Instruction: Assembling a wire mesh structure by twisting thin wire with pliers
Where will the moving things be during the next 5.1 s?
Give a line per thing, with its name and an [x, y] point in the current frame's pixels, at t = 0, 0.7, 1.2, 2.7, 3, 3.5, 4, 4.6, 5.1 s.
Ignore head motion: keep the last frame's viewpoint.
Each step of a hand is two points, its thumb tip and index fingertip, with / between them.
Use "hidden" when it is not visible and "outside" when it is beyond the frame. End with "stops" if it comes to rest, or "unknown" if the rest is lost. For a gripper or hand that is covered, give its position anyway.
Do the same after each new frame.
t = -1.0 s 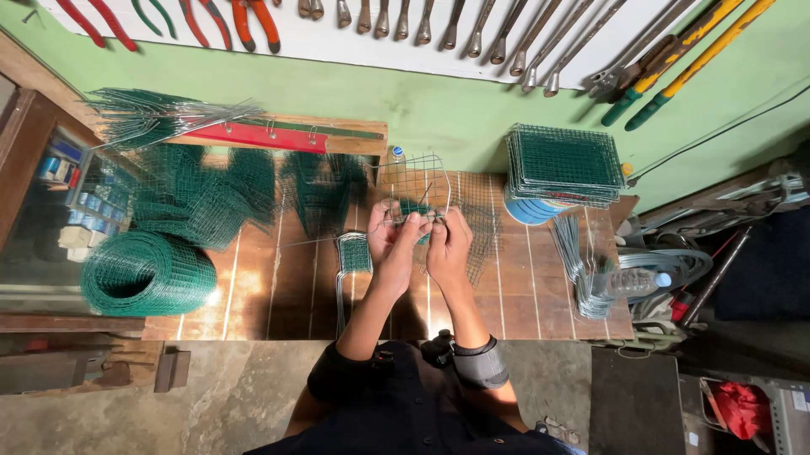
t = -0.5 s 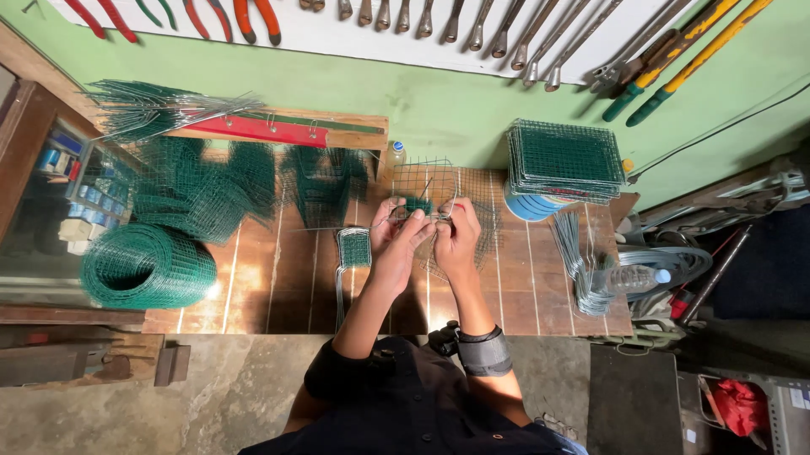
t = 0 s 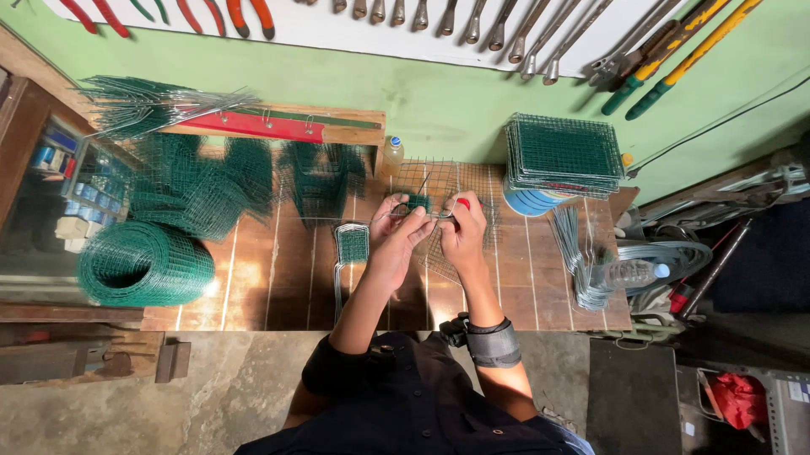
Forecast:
wire mesh panel with bent frame wire: [425, 191] [425, 192] [420, 182] [437, 196] [439, 196] [436, 197] [430, 193] [420, 181] [424, 173]
red-handled pliers: [454, 211] [454, 212] [450, 221] [491, 196] [478, 203] [486, 199] [476, 198] [463, 199] [447, 223]
left hand: [417, 211]/[407, 197] [418, 213]/[408, 200] [415, 207]/[403, 191] [427, 216]/[417, 194] [428, 216]/[418, 195] [424, 222]/[418, 202] [420, 218]/[418, 201] [400, 193]/[385, 170] [410, 195]/[385, 169]
right hand: [438, 215]/[446, 207] [436, 221]/[445, 209] [426, 221]/[445, 205] [472, 185]/[470, 189] [478, 185]/[472, 188] [472, 199]/[468, 179] [468, 199]/[468, 181] [451, 193]/[452, 189] [442, 204]/[441, 208]

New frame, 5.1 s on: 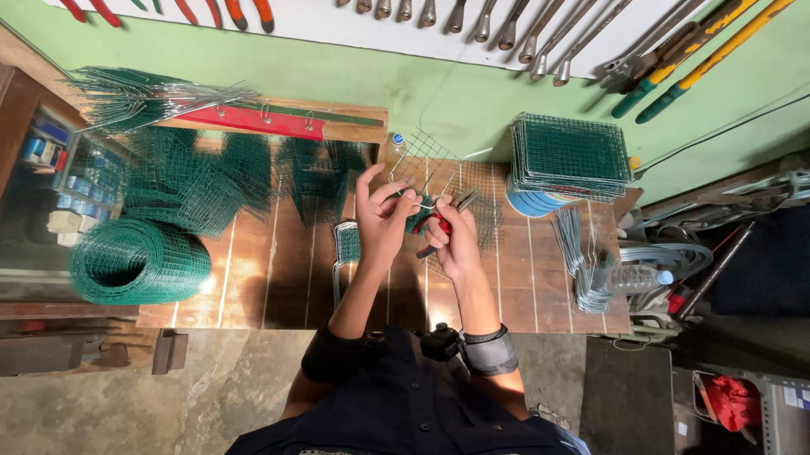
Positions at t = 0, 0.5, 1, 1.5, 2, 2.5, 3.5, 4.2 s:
wire mesh panel with bent frame wire: [425, 169] [435, 170] [443, 175] [440, 177] [450, 185] [453, 179] [448, 167] [434, 166]
red-handled pliers: [447, 221] [438, 224] [438, 227] [441, 227] [449, 231] [453, 222] [444, 219] [462, 197]
left hand: [410, 193]/[385, 164] [409, 190]/[413, 177] [419, 202]/[423, 194] [421, 211]/[428, 196] [431, 217]/[444, 203] [428, 215]/[441, 201] [419, 196]/[419, 187] [425, 206]/[426, 178]

